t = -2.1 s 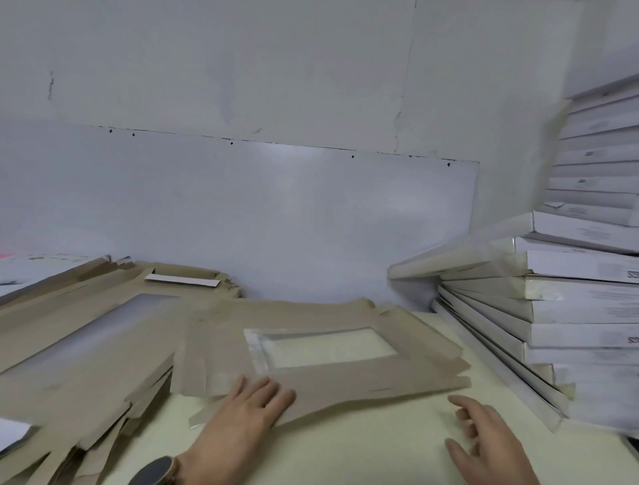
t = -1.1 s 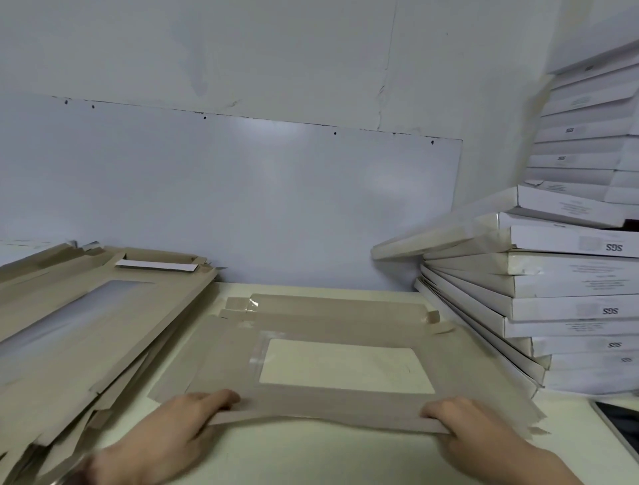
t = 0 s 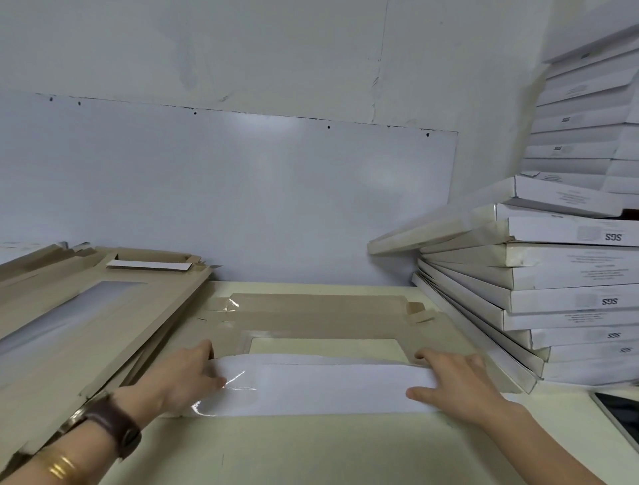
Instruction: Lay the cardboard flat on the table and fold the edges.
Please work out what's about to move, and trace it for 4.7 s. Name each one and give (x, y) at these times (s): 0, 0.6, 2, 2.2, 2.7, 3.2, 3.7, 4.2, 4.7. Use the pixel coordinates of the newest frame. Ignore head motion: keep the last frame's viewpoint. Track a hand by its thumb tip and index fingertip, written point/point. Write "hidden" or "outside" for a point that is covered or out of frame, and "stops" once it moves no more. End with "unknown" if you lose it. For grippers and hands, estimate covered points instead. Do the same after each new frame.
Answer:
left hand: (223, 373)/(207, 366) (274, 386)/(291, 353) (255, 384)/(247, 356) (239, 384)/(229, 357) (238, 386)/(214, 362) (231, 379)/(218, 353) (223, 389)/(219, 352) (213, 407)/(210, 403) (272, 428)/(282, 387)
right hand: (404, 382)/(412, 352) (384, 380)/(371, 343) (420, 398)/(429, 370) (420, 397)/(432, 370) (419, 396)/(438, 369) (427, 387)/(432, 356) (426, 393)/(432, 330) (444, 404)/(435, 384) (393, 422)/(378, 388)

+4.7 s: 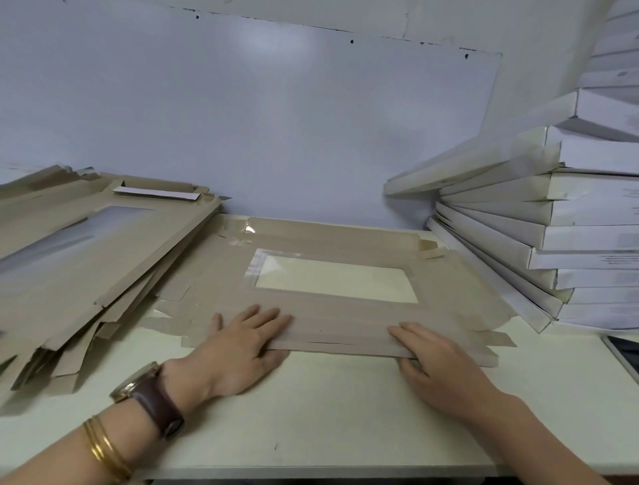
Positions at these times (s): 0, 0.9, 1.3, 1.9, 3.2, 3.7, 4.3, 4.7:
left hand: (284, 346)/(293, 311) (304, 342)/(304, 306) (267, 338)/(271, 302) (262, 313)/(254, 323) (316, 309)/(322, 282) (295, 310)/(291, 287) (252, 306)/(258, 286) (243, 301)/(243, 278)
right hand: (402, 348)/(389, 318) (363, 356)/(370, 311) (418, 358)/(424, 313) (429, 335)/(421, 335) (316, 317)/(327, 284) (350, 327)/(362, 300) (428, 329)/(439, 306) (425, 329)/(439, 300)

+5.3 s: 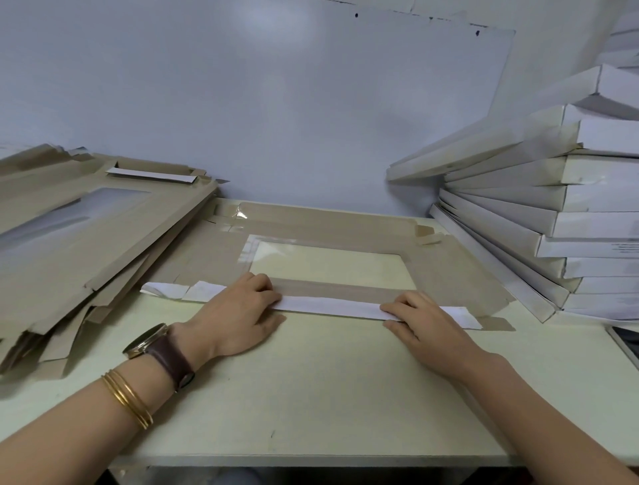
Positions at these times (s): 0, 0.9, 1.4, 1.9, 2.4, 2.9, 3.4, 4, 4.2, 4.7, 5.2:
brown cardboard box blank with window: (329, 267) (330, 270) (330, 271) (333, 270) (333, 271) (333, 270) (332, 270) (350, 274) (352, 277) (334, 276) (308, 291)
left hand: (285, 311)/(285, 296) (280, 280)/(267, 290) (289, 281)/(267, 297) (299, 292)/(310, 270) (294, 293)/(300, 273) (259, 287)/(266, 268) (224, 281)/(228, 262) (303, 286)/(301, 267) (337, 289)/(331, 290) (327, 317)/(307, 276) (248, 321)/(277, 280)
right hand: (387, 317)/(380, 308) (390, 293)/(391, 303) (377, 292)/(391, 311) (315, 303)/(320, 276) (329, 305)/(336, 281) (419, 306)/(422, 285) (443, 308)/(444, 287) (430, 320)/(436, 312) (392, 328)/(414, 337) (330, 305)/(346, 323) (368, 288)/(362, 259)

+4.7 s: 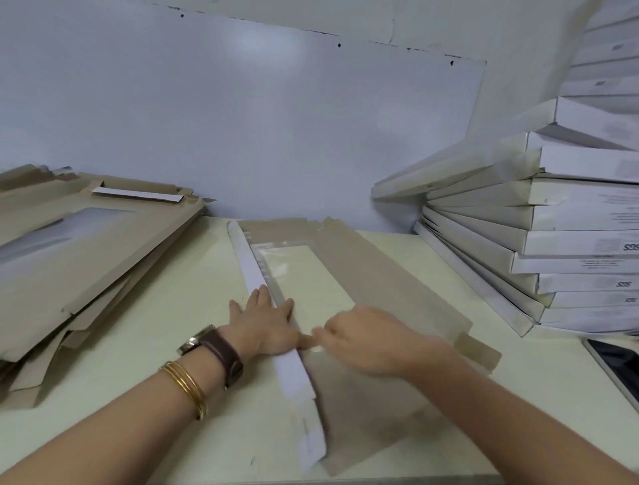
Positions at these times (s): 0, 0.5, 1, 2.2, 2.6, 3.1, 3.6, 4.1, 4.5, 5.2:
brown cardboard box blank with window: (318, 295) (293, 309) (286, 310) (320, 290) (325, 286) (326, 285) (322, 280) (323, 283) stops
left hand: (312, 336)/(292, 295) (232, 342)/(262, 299) (236, 306)/(274, 280) (285, 333)/(276, 307) (251, 338)/(258, 330) (240, 305)/(249, 309) (246, 298)/(248, 293) (301, 309)/(303, 277) (295, 309)/(297, 286) (227, 300)/(229, 279)
right hand: (313, 325)/(330, 342) (353, 306)/(347, 276) (343, 313)/(346, 289) (354, 305)/(360, 317) (408, 354)/(378, 316) (412, 321)/(402, 323) (400, 318)/(409, 304) (336, 312)/(339, 276) (295, 318)/(308, 294) (416, 315)/(427, 299)

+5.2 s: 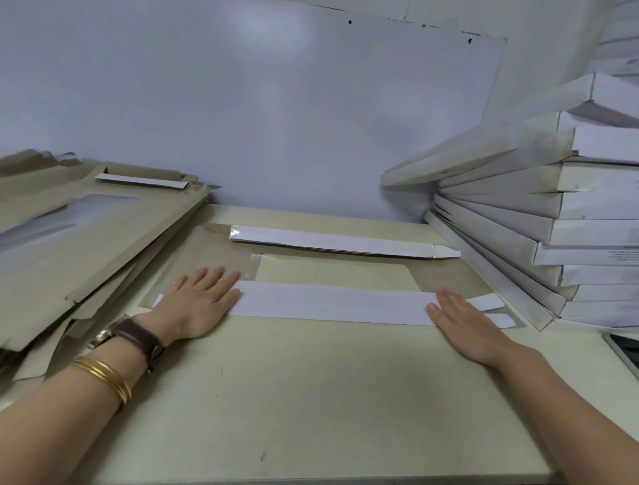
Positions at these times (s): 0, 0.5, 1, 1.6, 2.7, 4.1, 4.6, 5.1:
left hand: (234, 290)/(235, 269) (228, 283)/(229, 271) (255, 293)/(254, 263) (246, 287)/(246, 261) (332, 346)/(330, 301) (261, 295)/(263, 295) (289, 311)/(311, 287) (330, 316)/(329, 284)
right hand: (429, 307)/(440, 291) (429, 303)/(437, 296) (411, 298)/(404, 264) (416, 303)/(418, 280) (333, 345)/(328, 300) (416, 311)/(414, 298) (384, 303)/(379, 277) (321, 313)/(332, 287)

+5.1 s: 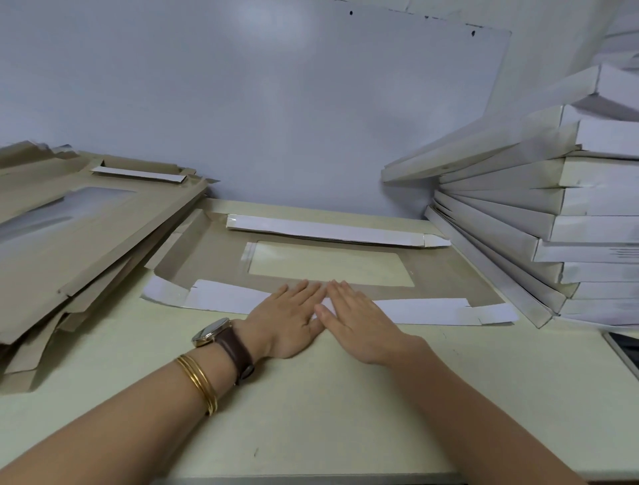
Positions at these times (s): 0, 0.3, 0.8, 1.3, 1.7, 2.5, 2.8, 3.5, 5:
left hand: (327, 312)/(326, 280) (283, 307)/(277, 275) (238, 292)/(237, 269) (219, 286)/(215, 268) (268, 311)/(266, 295) (261, 284)/(278, 277) (308, 293)/(312, 272) (286, 291)/(291, 270) (254, 277)/(247, 253)
right hand: (318, 309)/(329, 282) (373, 310)/(381, 285) (435, 310)/(444, 292) (434, 313)/(449, 289) (410, 323)/(406, 300) (407, 298)/(401, 297) (328, 295)/(334, 274) (310, 303)/(321, 278) (432, 307)/(435, 288)

